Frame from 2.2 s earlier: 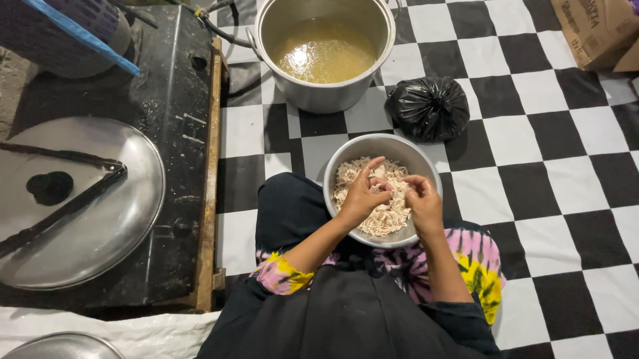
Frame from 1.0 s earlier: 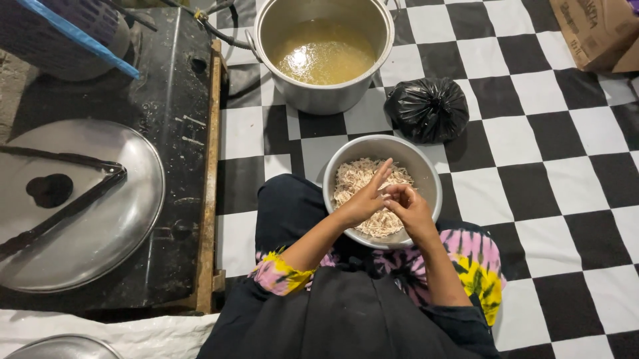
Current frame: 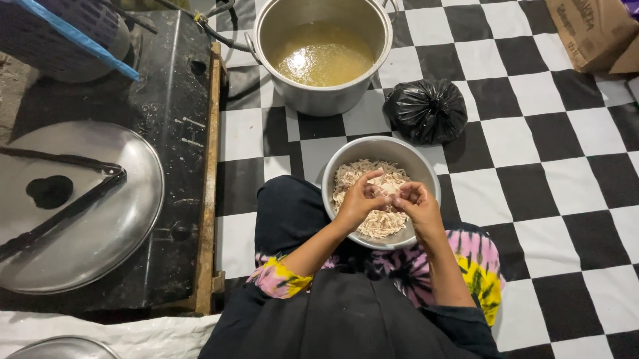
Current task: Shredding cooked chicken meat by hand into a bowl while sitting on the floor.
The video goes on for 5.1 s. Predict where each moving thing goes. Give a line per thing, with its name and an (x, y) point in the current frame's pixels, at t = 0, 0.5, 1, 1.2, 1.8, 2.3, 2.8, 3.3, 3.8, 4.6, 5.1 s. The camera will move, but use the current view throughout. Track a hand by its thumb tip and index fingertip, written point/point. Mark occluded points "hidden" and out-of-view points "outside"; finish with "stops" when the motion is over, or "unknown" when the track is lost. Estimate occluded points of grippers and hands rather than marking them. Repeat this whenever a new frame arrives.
right hand: (393, 200)/(403, 187) (402, 199)/(406, 186) (399, 195)/(403, 184) (398, 201)/(398, 194) (408, 198)/(403, 192) (401, 197)/(396, 190) (392, 201)/(395, 191) (388, 203)/(392, 192) (395, 198)/(400, 183) (391, 200)/(394, 193) (388, 204)/(393, 194)

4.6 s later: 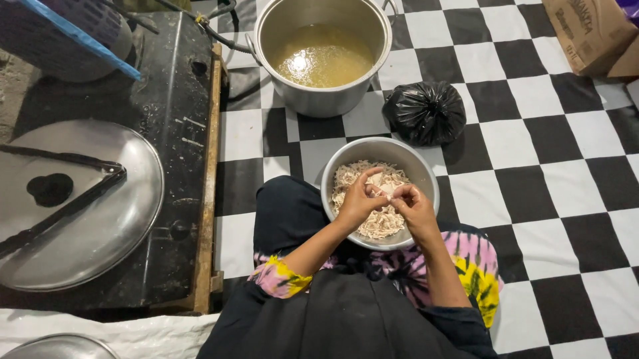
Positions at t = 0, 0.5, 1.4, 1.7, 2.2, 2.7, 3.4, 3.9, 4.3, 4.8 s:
left hand: (387, 201)/(379, 169) (387, 199)/(379, 167) (389, 192)/(381, 158) (391, 190)/(382, 154) (385, 189)/(375, 150) (390, 191)/(379, 153) (389, 192)/(377, 150) (386, 189)/(373, 148) (383, 190)/(376, 154) (380, 193)/(370, 155)
right hand: (392, 201)/(394, 194) (388, 205)/(393, 196) (389, 191)/(397, 181) (391, 189)/(397, 177) (403, 187)/(403, 182) (406, 191)/(402, 185) (391, 195)/(398, 186) (393, 194)/(396, 186) (402, 189)/(396, 184) (400, 191)/(397, 182)

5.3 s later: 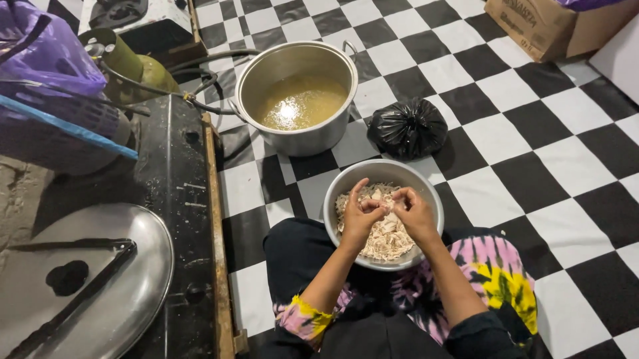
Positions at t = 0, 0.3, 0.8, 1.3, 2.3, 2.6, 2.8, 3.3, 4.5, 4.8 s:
piece of cooked chicken: (389, 205) (386, 206) (388, 206) (389, 205) (389, 201) (377, 200) hidden hidden hidden hidden
piece of cooked chicken: hidden hidden hidden hidden hidden hidden hidden (385, 189) (391, 204) (393, 208)
left hand: (385, 210)/(363, 179) (385, 210)/(360, 178) (388, 210)/(367, 176) (388, 208)/(367, 175) (387, 205)/(368, 170) (378, 207)/(372, 186) (377, 221)/(386, 214) (389, 203)/(381, 186) (389, 212)/(383, 186) (384, 209)/(370, 184)
right hand: (394, 208)/(394, 200) (388, 213)/(390, 205) (392, 213)/(393, 203) (392, 211)/(393, 203) (393, 206)/(392, 198) (413, 205)/(409, 200) (417, 215)/(408, 213) (405, 242)/(401, 239) (391, 210)/(396, 195) (408, 213)/(403, 205)

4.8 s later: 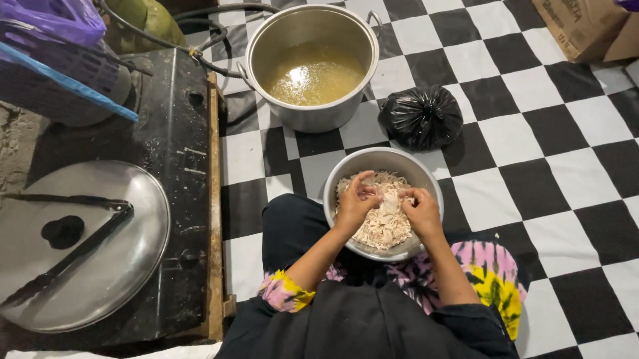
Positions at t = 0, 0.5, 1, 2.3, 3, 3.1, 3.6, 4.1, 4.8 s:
left hand: (380, 200)/(369, 171) (383, 201)/(375, 173) (381, 201)/(371, 169) (390, 202)/(376, 169) (389, 205)/(379, 170) (389, 203)/(377, 167) (386, 203)/(370, 165) (381, 198)/(366, 160) (378, 204)/(370, 191)
right hand: (403, 206)/(400, 197) (404, 201)/(400, 195) (401, 201)/(401, 189) (393, 207)/(397, 197) (402, 202)/(402, 190) (409, 197)/(404, 191) (401, 199)/(399, 191) (399, 199)/(399, 190) (424, 206)/(425, 204)

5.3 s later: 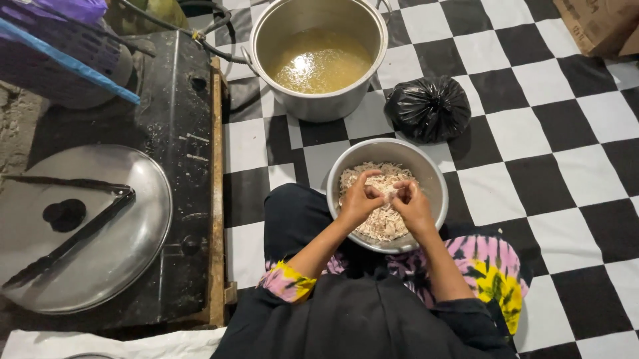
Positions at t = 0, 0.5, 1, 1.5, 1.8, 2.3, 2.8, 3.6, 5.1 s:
piece of cooked chicken: hidden hidden hidden hidden hidden (371, 187) (390, 192) stops
left hand: (384, 203)/(380, 174) (387, 200)/(378, 165) (384, 197)/(375, 161) (386, 201)/(386, 172) (384, 192)/(389, 167) (370, 195)/(376, 185) (392, 204)/(384, 171) (389, 196)/(377, 161) (390, 195)/(375, 153)
right hand: (391, 199)/(395, 188) (389, 201)/(393, 185) (388, 197)/(394, 188) (397, 201)/(404, 185) (397, 199)/(403, 181) (416, 196)/(413, 190) (392, 197)/(399, 182) (402, 194)/(404, 182) (391, 197)/(396, 187)

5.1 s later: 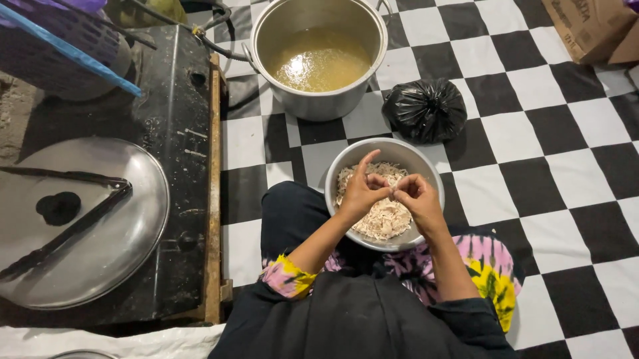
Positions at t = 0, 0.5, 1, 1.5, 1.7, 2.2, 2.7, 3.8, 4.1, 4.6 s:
piece of cooked chicken: hidden hidden hidden hidden hidden (391, 209) (391, 185) stops
left hand: (390, 193)/(376, 151) (392, 192)/(377, 151) (384, 188)/(369, 150) (386, 190)/(377, 152) (372, 191)/(381, 162) (391, 215)/(396, 207) (388, 195)/(387, 171) (387, 193)/(381, 164) (391, 188)/(391, 178) (388, 188)/(385, 168)
right hand: (391, 195)/(396, 185) (395, 194)/(400, 185) (401, 190)/(399, 185) (390, 187)/(392, 179) (402, 192)/(403, 181) (425, 198)/(425, 191) (395, 195)/(398, 180) stops

